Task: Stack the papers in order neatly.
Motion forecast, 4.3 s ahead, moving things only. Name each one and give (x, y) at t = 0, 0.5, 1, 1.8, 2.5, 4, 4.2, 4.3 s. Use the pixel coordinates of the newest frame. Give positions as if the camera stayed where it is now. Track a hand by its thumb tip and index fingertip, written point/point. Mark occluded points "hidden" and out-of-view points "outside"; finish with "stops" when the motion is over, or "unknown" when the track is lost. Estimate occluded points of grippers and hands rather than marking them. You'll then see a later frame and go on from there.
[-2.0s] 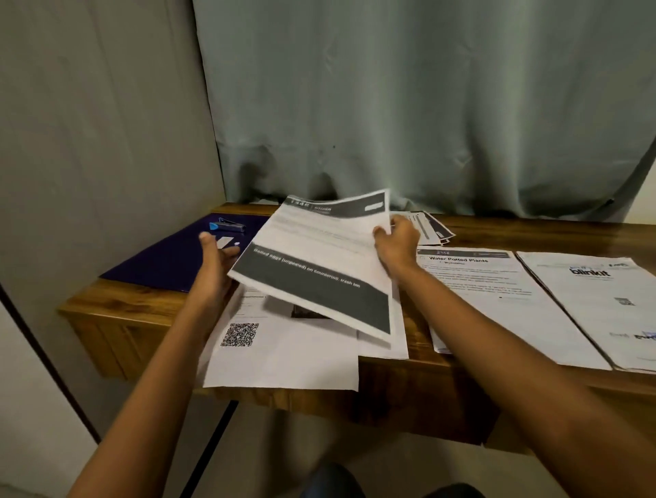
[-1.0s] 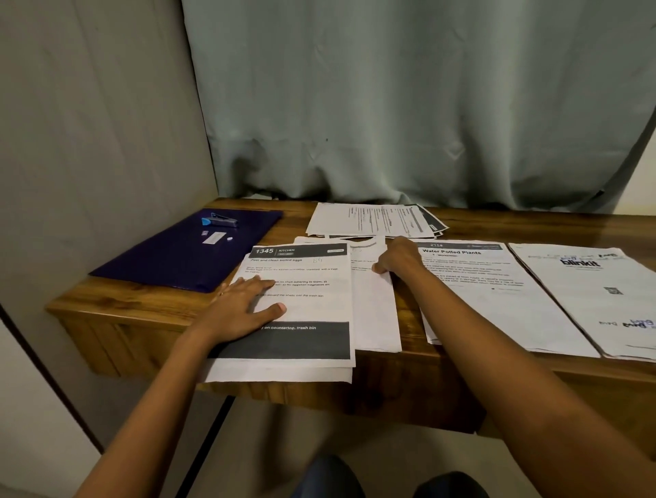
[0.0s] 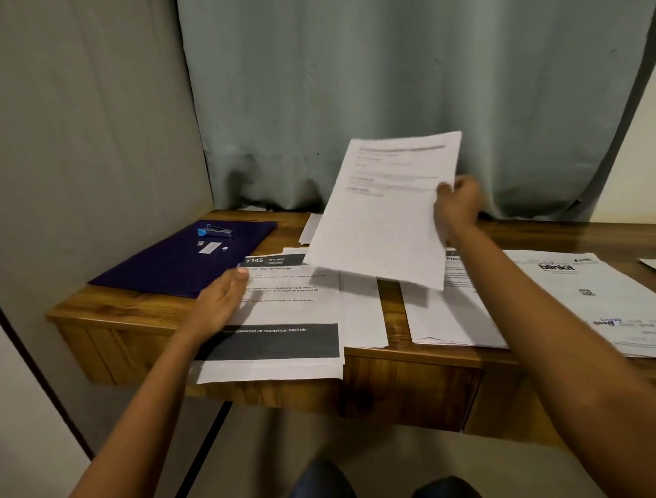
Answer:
white sheet with short text: (387, 211) (281, 320) (283, 324) (290, 316) (284, 361) hidden hidden hidden
white sheet with central QR code: (361, 308) (361, 308) (354, 301) (398, 174) (295, 297) (282, 309) hidden hidden
text sheet with scribbles: hidden hidden hidden (362, 296) (362, 296) (346, 241) (313, 292) (305, 306)
left hand: (247, 267)/(249, 266) (266, 298)/(247, 287) (272, 315)/(253, 289) (277, 308)/(260, 287) (258, 274)/(237, 277) (257, 277)/(243, 274) (263, 274)/(245, 264) (260, 258)/(250, 272)
right hand: (447, 183)/(445, 183) (329, 279)/(331, 273) (350, 275)/(370, 262) (451, 159)/(441, 167) (341, 273)/(340, 268) (388, 222)/(387, 219) (358, 266)/(362, 261) (351, 275)/(354, 273)

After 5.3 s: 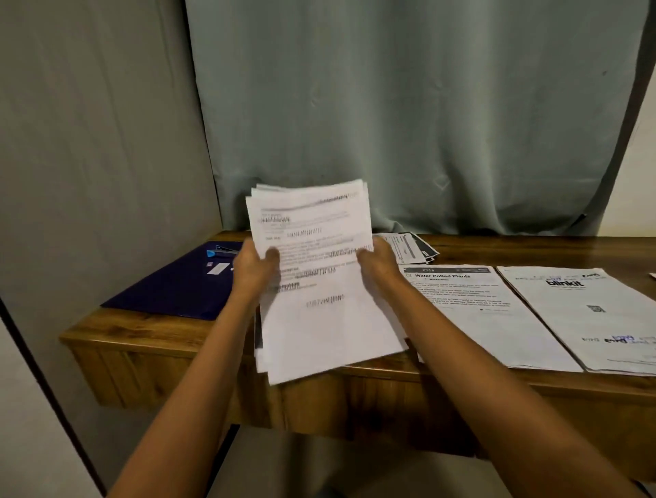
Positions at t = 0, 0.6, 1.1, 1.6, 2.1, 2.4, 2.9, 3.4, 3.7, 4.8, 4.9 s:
stack of printed papers: (320, 275) (314, 226) (310, 226) (312, 224) (310, 236) (315, 224) (315, 236) (315, 231) (305, 233) (314, 227) (315, 227)
left hand: (273, 249)/(269, 244) (271, 225)/(268, 215) (274, 237)/(273, 231) (283, 256)/(279, 253) (274, 183)/(286, 186) (269, 146)/(275, 126) (269, 145)/(268, 150) (266, 139)/(276, 142) (252, 136)/(257, 144) (256, 147)/(267, 136) (255, 148)/(266, 139)
right hand: (359, 251)/(353, 241) (359, 235)/(360, 225) (354, 239)/(353, 230) (358, 252)/(353, 246) (354, 255)/(348, 248) (360, 247)/(354, 241) (340, 217)/(363, 196) (315, 152)/(303, 130) (353, 139)/(350, 148) (355, 146)/(354, 145) (354, 140)/(357, 140)

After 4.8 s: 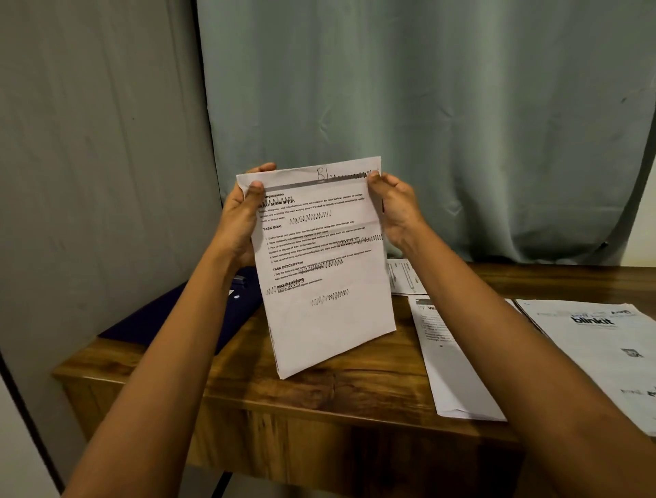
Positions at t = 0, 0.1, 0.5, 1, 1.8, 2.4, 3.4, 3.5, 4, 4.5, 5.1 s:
stack of printed papers: (322, 262) (323, 262) (321, 268) (317, 267) (322, 259) (321, 258) (302, 346) stops
Water Potted Plants paper stack: (458, 365) (458, 365) (458, 365) (458, 365) (458, 365) (458, 365) (458, 365) (458, 365) (458, 365) (494, 360) (479, 377)
left hand: (263, 179)/(275, 168) (262, 179)/(273, 170) (263, 187)/(274, 177) (257, 185)/(265, 177) (280, 258)/(288, 255) (292, 300)/(290, 293) (245, 344)/(237, 338) (245, 347)/(237, 341) (337, 312)/(329, 297) (463, 356)/(445, 337) (421, 358)/(420, 343)
right hand: (365, 177)/(364, 176) (365, 171)/(368, 171) (363, 174)/(366, 164) (364, 185)/(360, 188) (368, 258)/(360, 253) (370, 296)/(364, 288) (347, 365)/(344, 358) (347, 364)/(344, 357) (428, 328)/(435, 324) (539, 358)/(550, 349) (531, 375)/(534, 368)

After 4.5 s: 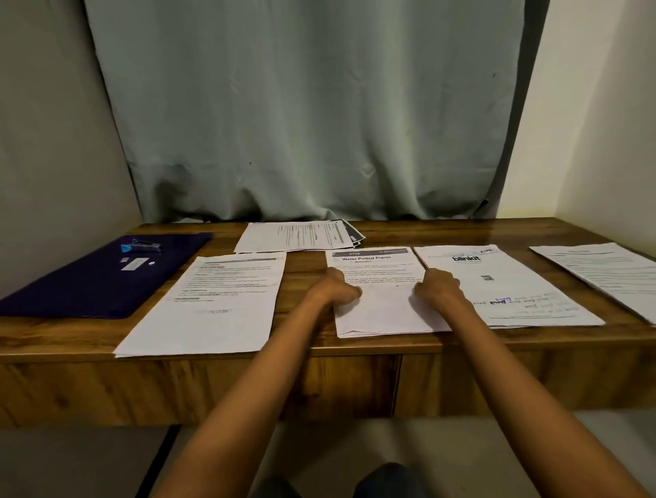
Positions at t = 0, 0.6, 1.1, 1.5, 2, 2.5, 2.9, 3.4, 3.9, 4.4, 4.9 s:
Water Potted Plants paper stack: (382, 289) (370, 305) (358, 318) (356, 323) (361, 322) (361, 321) (361, 326) (361, 328) (361, 321) (362, 324) (310, 319)
sheet with QR code and photo: hidden hidden hidden hidden hidden (369, 245) (372, 251) (371, 249) (395, 248) (463, 170) (381, 306)
left hand: (360, 289)/(349, 278) (327, 295)/(328, 284) (314, 301)/(297, 273) (367, 263)/(354, 239) (367, 268)/(350, 247) (330, 233)/(341, 253) (339, 268)/(344, 249) (338, 261)/(343, 246) (333, 234)/(335, 241) (322, 228)/(318, 234) (295, 223)/(306, 229)
right hand: (420, 286)/(430, 280) (415, 301)/(419, 296) (382, 277)/(397, 274) (381, 279)/(389, 263) (389, 272)/(392, 265) (396, 249)/(391, 266) (393, 263)/(393, 263) (391, 265)/(391, 266) (435, 243)/(432, 245) (542, 127)/(539, 124) (421, 242)/(418, 246)

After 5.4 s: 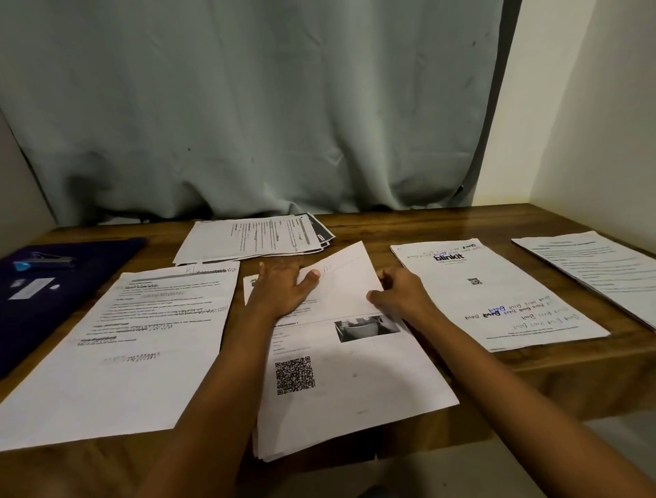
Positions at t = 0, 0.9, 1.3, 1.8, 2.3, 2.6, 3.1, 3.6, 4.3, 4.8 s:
sheet with QR code and photo: (343, 349) (339, 350) (339, 353) (337, 357) (344, 354) (348, 349) (349, 352) (307, 388) (293, 387) hidden
text sheet with gray header: hidden hidden hidden (345, 265) (350, 252) (373, 244) (440, 137) (378, 306) (366, 341) (346, 356)
left hand: (318, 269)/(309, 257) (317, 253)/(317, 259) (315, 268)/(316, 269) (310, 278)/(315, 254) (310, 269)/(315, 257) (300, 244)/(297, 237) (296, 239)/(293, 237) (274, 231)/(306, 246) (286, 235)/(286, 239) (309, 251)/(307, 257)
right hand: (367, 293)/(369, 285) (361, 280)/(358, 256) (383, 273)/(362, 265) (358, 274)/(367, 272) (381, 250)/(381, 253) (414, 215)/(413, 217) (546, 81)/(545, 85) (392, 217)/(394, 220) (378, 253)/(376, 252) (358, 267)/(356, 270)

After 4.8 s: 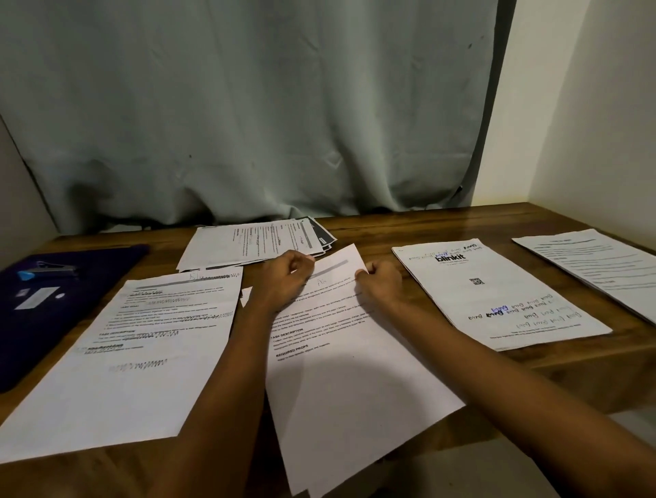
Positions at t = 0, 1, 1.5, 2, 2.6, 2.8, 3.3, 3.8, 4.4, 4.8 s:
text sheet with gray header: (351, 359) (356, 381) (362, 376) (361, 373) (360, 356) (360, 356) (290, 363) hidden hidden hidden
dark-banded sheet numbered 2641: hidden (338, 278) (336, 263) (370, 263) (445, 161) (443, 183) (374, 336) (359, 358) (358, 373) (360, 369)
left hand: (312, 255)/(310, 261) (314, 286)/(313, 260) (312, 283)/(306, 249) (306, 264)/(292, 239) (292, 242)/(297, 256) (281, 241)/(308, 263) (273, 240)/(304, 260) (320, 273)/(312, 264) (318, 282)/(312, 281) (314, 278)/(317, 277)
right hand: (360, 270)/(359, 273) (353, 285)/(359, 282) (374, 257)/(379, 262) (380, 252)/(385, 245) (507, 101)/(507, 98) (494, 112)/(493, 107) (376, 265)/(375, 260) (356, 288)/(367, 268) (366, 300)/(352, 277) (371, 275)/(376, 275)

